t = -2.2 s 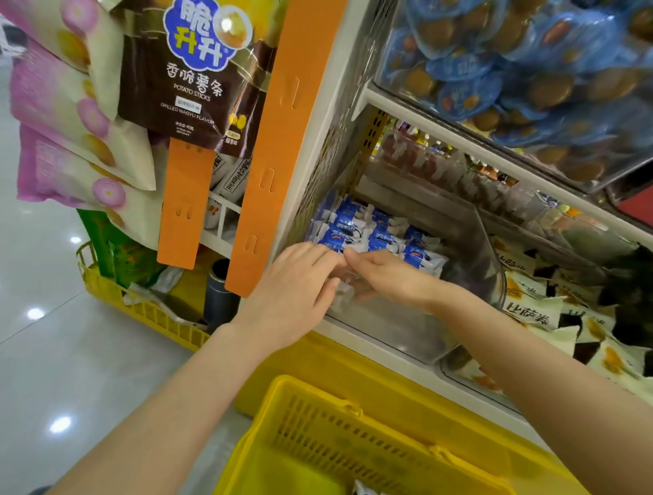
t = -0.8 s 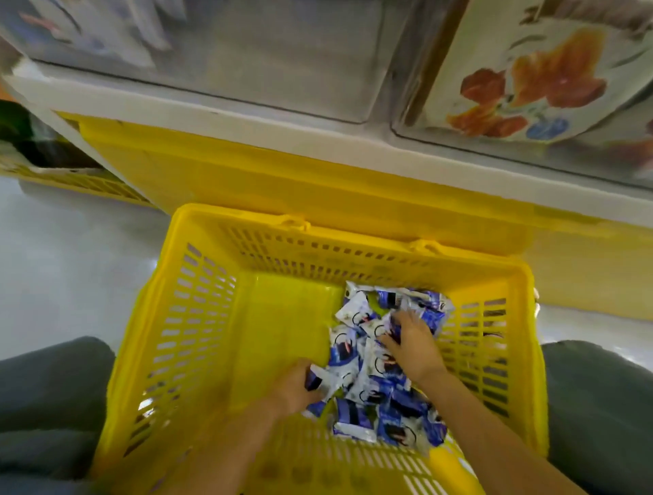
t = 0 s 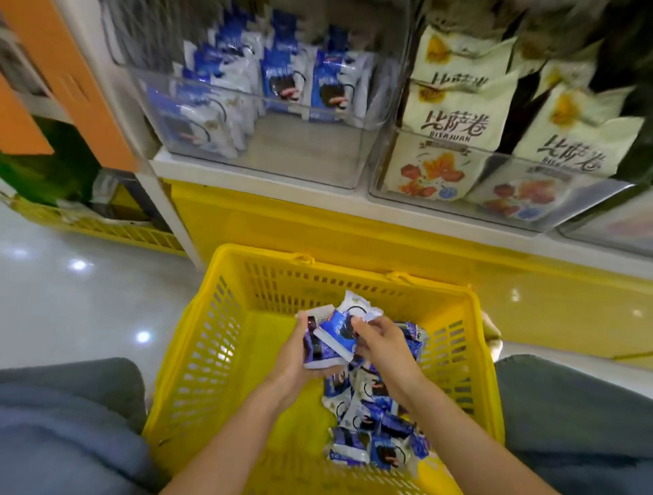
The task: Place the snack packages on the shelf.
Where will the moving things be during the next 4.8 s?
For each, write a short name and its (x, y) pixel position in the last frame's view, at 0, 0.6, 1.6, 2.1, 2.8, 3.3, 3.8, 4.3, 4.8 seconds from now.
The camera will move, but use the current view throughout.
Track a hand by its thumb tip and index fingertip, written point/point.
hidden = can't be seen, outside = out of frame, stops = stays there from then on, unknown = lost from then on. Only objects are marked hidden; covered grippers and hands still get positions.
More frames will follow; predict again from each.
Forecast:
blue and white Oreo packet: (317, 339) (287, 254) (93, 100) (129, 120) (176, 133) (181, 114) (271, 65) (275, 100) (284, 108)
blue and white Oreo packet: (347, 324) (331, 291) (290, 90) (283, 79) stops
left hand: (310, 311)/(336, 321) (321, 272)/(309, 234) (168, 101)/(150, 77) (169, 110)/(162, 97) (187, 143)/(169, 72) (219, 121)/(198, 66) (195, 70)/(215, 79) (198, 74)/(218, 80) (232, 196)/(244, 200)
right hand: (350, 317)/(352, 327) (336, 299)/(342, 276) (291, 101)/(303, 76) (267, 55)/(278, 38) (241, 132)/(233, 133) (213, 141)/(213, 107) (281, 70)/(292, 46) (272, 101)/(275, 84) (324, 170)/(314, 156)

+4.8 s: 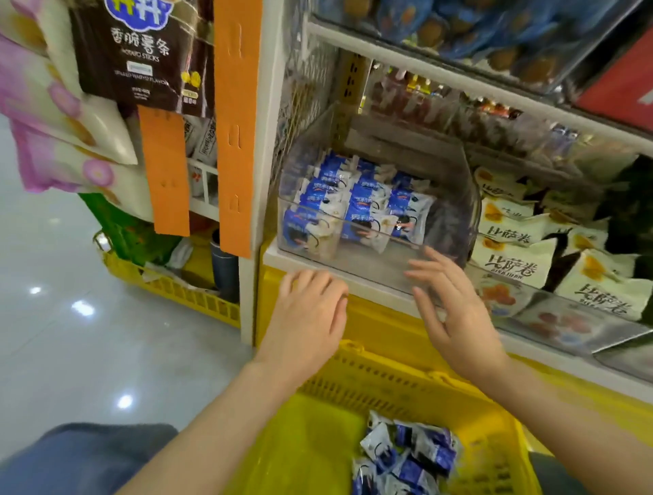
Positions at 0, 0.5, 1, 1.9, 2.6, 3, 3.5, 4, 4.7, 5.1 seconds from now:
blue and white Oreo packet: hidden (381, 444) (377, 446) (374, 479) (343, 490) outside (361, 464) (358, 372) (300, 245) (304, 236)
blue and white Oreo packet: hidden hidden hidden hidden outside (398, 485) (392, 434) (396, 389) (406, 185) (374, 236)
left hand: (343, 296)/(345, 298) (276, 364)/(268, 357) (273, 356)/(264, 363) (385, 486)/(388, 466) (350, 488)/(348, 474) (344, 494)/(340, 485) (370, 439)/(376, 443) (368, 374)/(368, 366) (301, 232)/(296, 226) (305, 223)/(297, 221)
right hand: (414, 286)/(403, 274) (399, 468)/(404, 438) (376, 450)/(386, 432) (393, 456)/(387, 463) outside/(405, 474) outside/(412, 473) (389, 432)/(398, 422) (406, 413)/(403, 385) (405, 183)/(412, 167) (369, 237)/(374, 225)

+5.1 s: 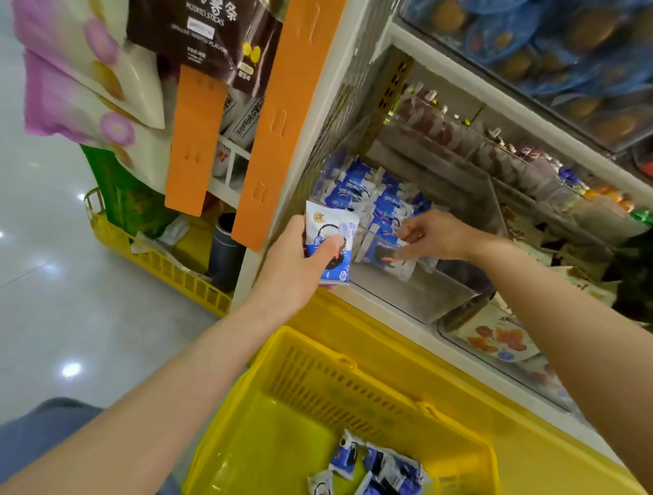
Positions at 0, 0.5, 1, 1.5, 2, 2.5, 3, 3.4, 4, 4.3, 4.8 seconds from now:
blue and white Oreo packet: (331, 243) (368, 260) (390, 310) (457, 223) (386, 270) (391, 275) stops
blue and white Oreo packet: hidden hidden hidden hidden hidden hidden hidden outside (337, 489) outside (315, 488)
left hand: (337, 230)/(327, 226) (373, 274)/(378, 248) (380, 299)/(392, 280) (386, 227)/(388, 203) (370, 227)/(373, 226) (333, 292)/(338, 281) (254, 371)/(247, 377) (257, 368)/(248, 379) (318, 439)/(312, 411) (352, 494)/(356, 473) (330, 475)/(328, 460)
right hand: (389, 254)/(395, 243) (388, 212)/(381, 217) (397, 309)/(399, 289) (471, 222)/(476, 207) (393, 230)/(381, 254) (417, 354)/(408, 331) (362, 482)/(363, 460) outside (346, 470)/(352, 481) (368, 464)/(363, 469) outside

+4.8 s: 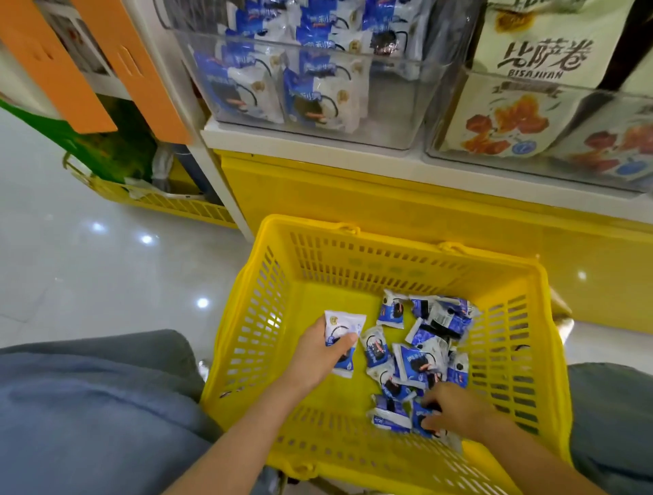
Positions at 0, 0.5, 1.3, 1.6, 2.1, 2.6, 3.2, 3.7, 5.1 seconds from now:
blue and white Oreo packet: (342, 343) (340, 351) (351, 308) (314, 220) (251, 108) (209, 52) (223, 46) (314, 82) (386, 46)
blue and white Oreo packet: (428, 419) (411, 384) (385, 327) (407, 197) outside (389, 37) (393, 48) stops
left hand: (354, 330)/(350, 319) (352, 340)/(349, 329) (382, 289)/(378, 279) (349, 227)/(338, 183) (268, 97)/(247, 55) (223, 39)/(208, 18) (223, 38)/(230, 7) (304, 86)/(299, 62) (270, 32)/(286, 55)
right hand: (420, 417)/(422, 399) (412, 385)/(416, 371) (376, 322)/(375, 296) (404, 199)/(398, 179) outside (392, 51)/(398, 23) outside (351, 66)/(360, 40) (388, 61)/(384, 42)

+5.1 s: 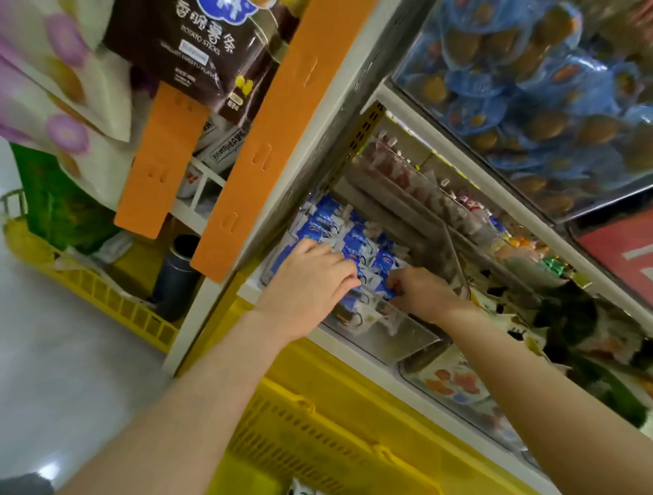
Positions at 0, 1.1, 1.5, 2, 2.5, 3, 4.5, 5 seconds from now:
blue and white Oreo packet: (389, 290) (389, 312) (389, 312) (389, 312) (389, 312) (389, 312) (389, 312) hidden
blue and white Oreo packet: outside outside outside outside outside outside outside (366, 413)
blue and white Oreo packet: hidden outside outside outside outside outside outside (480, 385)
left hand: (362, 280)/(352, 284) (240, 395)/(232, 369) (204, 420)/(194, 428) (205, 417)/(193, 419) outside/(264, 485) outside outside/(369, 466) (375, 400)/(376, 387)
right hand: (387, 298)/(385, 284) (359, 470)/(356, 448) outside outside outside outside outside (481, 374)/(461, 360)

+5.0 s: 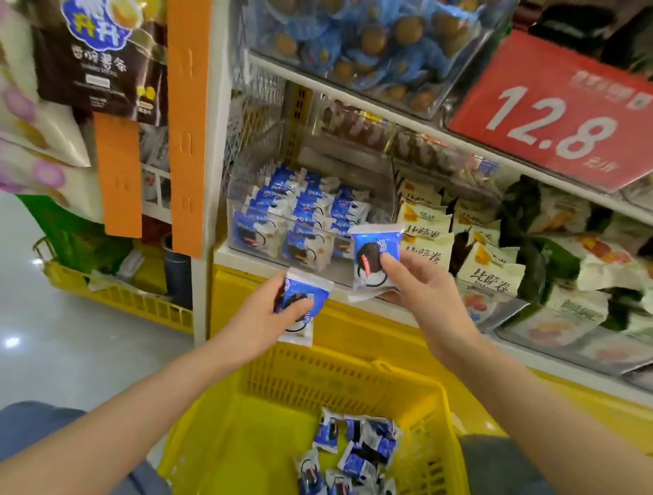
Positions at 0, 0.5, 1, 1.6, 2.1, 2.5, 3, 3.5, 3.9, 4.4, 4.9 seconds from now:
blue and white Oreo packet: (302, 306) (257, 252) (250, 233) (289, 236) (333, 296) (360, 216) (351, 252) (346, 259) stops
blue and white Oreo packet: (374, 260) (357, 227) (358, 255) (351, 251) (344, 246) stops
left hand: (313, 299)/(311, 289) (264, 235)/(254, 222) (257, 217)/(251, 208) (286, 237)/(285, 218) (328, 289)/(328, 277) (306, 220)/(306, 206) (295, 215)/(302, 220) (295, 217)/(303, 220) (287, 241)/(292, 215) (230, 360)/(222, 340) (216, 369)/(207, 384)
right hand: (380, 255)/(371, 251) (348, 221)/(354, 211) (344, 240)/(341, 237) (285, 233)/(298, 221) (324, 294)/(314, 264) (356, 210)/(353, 197) (339, 236)/(336, 233) (318, 221)/(324, 245) (340, 256)/(344, 227) (353, 404)/(352, 392) (353, 470)/(364, 438)

